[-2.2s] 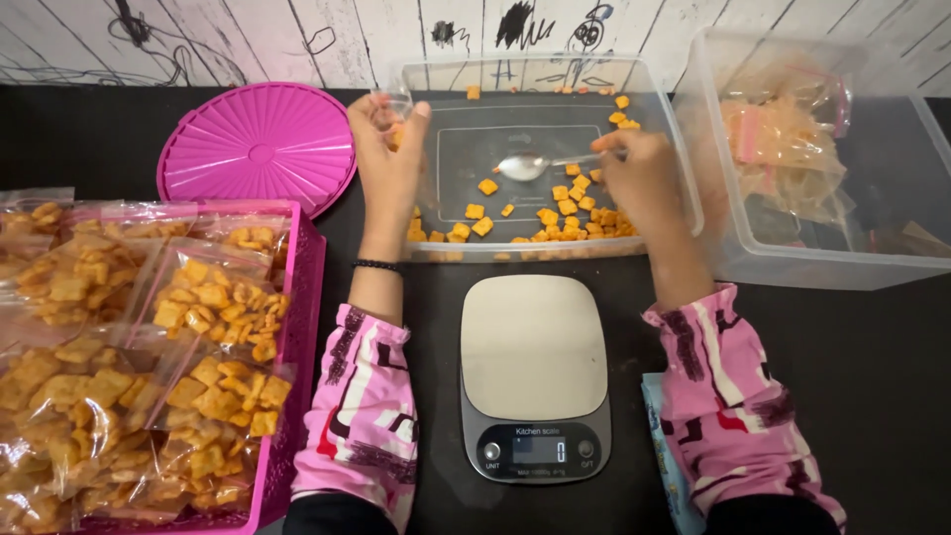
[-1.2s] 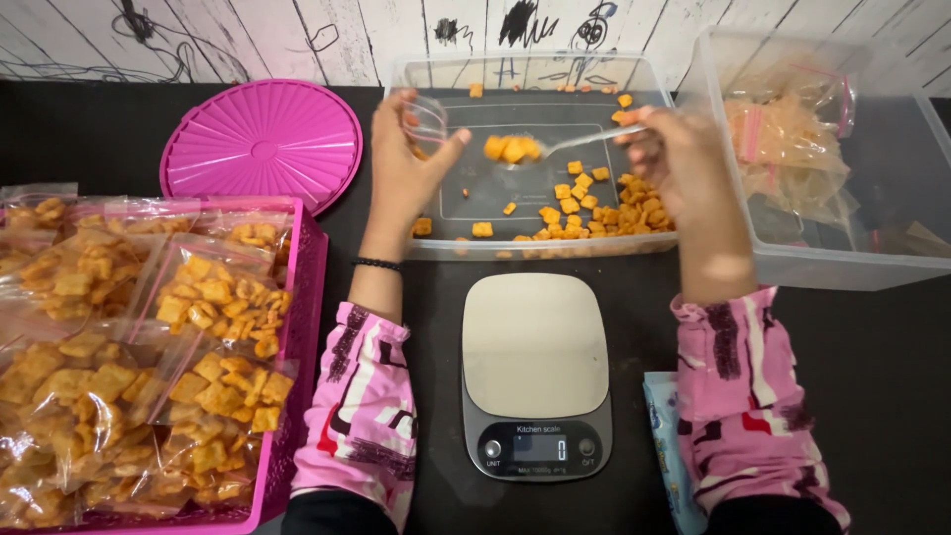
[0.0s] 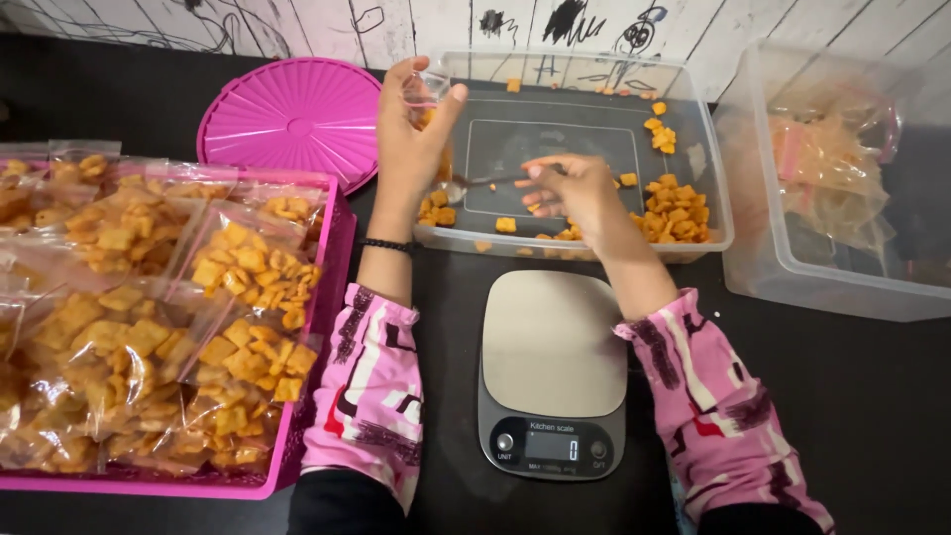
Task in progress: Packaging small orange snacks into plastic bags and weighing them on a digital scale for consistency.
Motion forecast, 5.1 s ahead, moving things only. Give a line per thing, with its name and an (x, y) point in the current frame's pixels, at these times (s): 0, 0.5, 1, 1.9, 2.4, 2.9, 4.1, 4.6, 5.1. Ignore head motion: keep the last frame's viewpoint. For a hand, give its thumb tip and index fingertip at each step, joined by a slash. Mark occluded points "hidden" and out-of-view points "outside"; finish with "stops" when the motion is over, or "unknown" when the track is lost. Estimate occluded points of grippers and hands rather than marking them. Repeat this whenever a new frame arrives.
metal spoon: (498, 180) (509, 203) (603, 136) (602, 139) (522, 211) (611, 170) (564, 138) (614, 183) (616, 241)
small zip bag of orange snacks: (429, 119) (444, 127) (476, 141) (468, 137) (465, 136) (466, 138) (496, 168) (484, 170) (532, 162)
left hand: (459, 90)/(431, 64) (478, 112)/(443, 76) (503, 150)/(477, 99) (503, 141)/(466, 97) (504, 144)/(456, 91) (500, 142)/(459, 93) (523, 194)/(502, 132) (504, 138)/(501, 102) (555, 120)/(511, 63)
right hand: (529, 169)/(524, 168) (550, 178)/(540, 186) (686, 99)/(664, 116) (653, 128)/(639, 127) (556, 185)/(546, 194) (662, 147)/(647, 153) (614, 130)/(594, 126) (667, 145)/(657, 154) (542, 225)/(557, 129)

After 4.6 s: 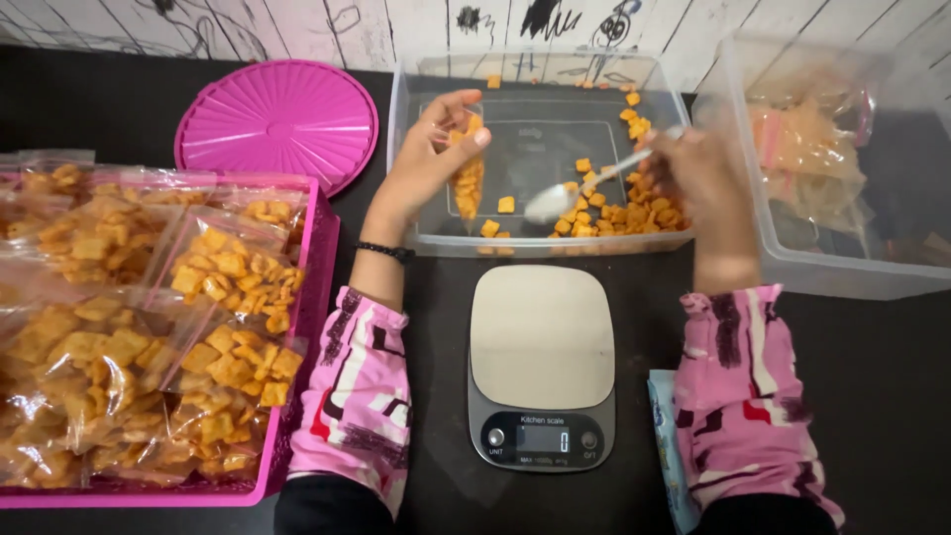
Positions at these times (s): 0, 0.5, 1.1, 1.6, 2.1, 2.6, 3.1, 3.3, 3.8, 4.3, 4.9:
metal spoon: (597, 177) (593, 221) stops
small zip bag of orange snacks: (468, 168) (514, 158) (563, 253) (555, 293) (542, 319) (545, 313) (545, 313) (545, 313) (542, 329) (554, 336) (410, 359)
left hand: (486, 136)/(482, 100) (533, 116)/(489, 60) (543, 279)/(523, 222) (534, 336)/(508, 330) (503, 305)/(491, 300) (445, 268)/(447, 273) (435, 264)/(439, 273) (435, 265)/(440, 273) (534, 313)/(525, 277) (544, 305)/(538, 298) (352, 315)/(351, 307)
right hand: (648, 137)/(638, 147) (526, 221)/(538, 125) (582, 217)/(555, 197) (569, 258)/(563, 234) (533, 271)/(553, 236) (638, 230)/(634, 228) (642, 242)/(639, 235) (617, 242)/(616, 243) (554, 287)/(568, 254) (591, 282)/(594, 267) (609, 275)/(602, 260)

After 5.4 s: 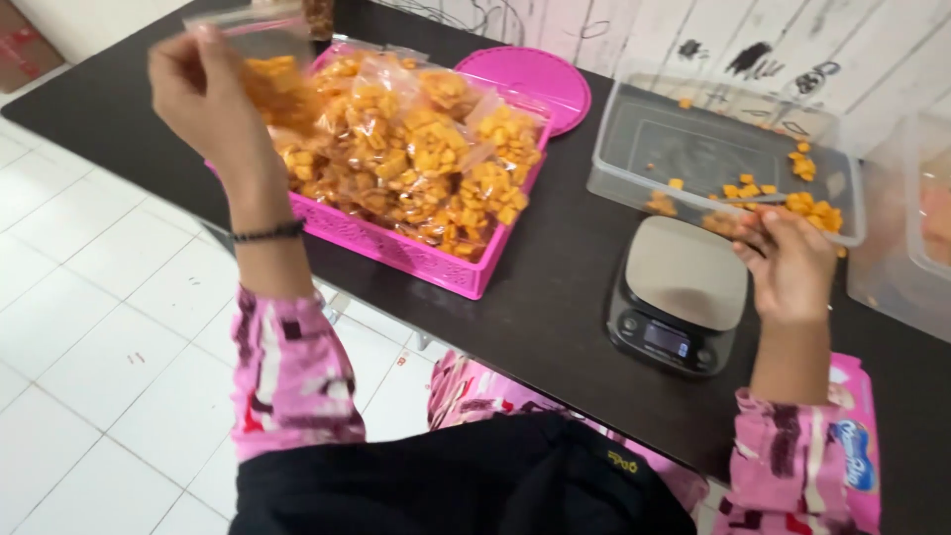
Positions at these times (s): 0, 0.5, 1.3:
small zip bag of orange snacks: (267, 77) (322, 132) hidden
left hand: (203, 31)/(210, 44) (319, 76)/(308, 105) (560, 41)/(554, 41)
right hand: (765, 215)/(761, 214) (751, 228)/(747, 224) (784, 223)/(779, 220)

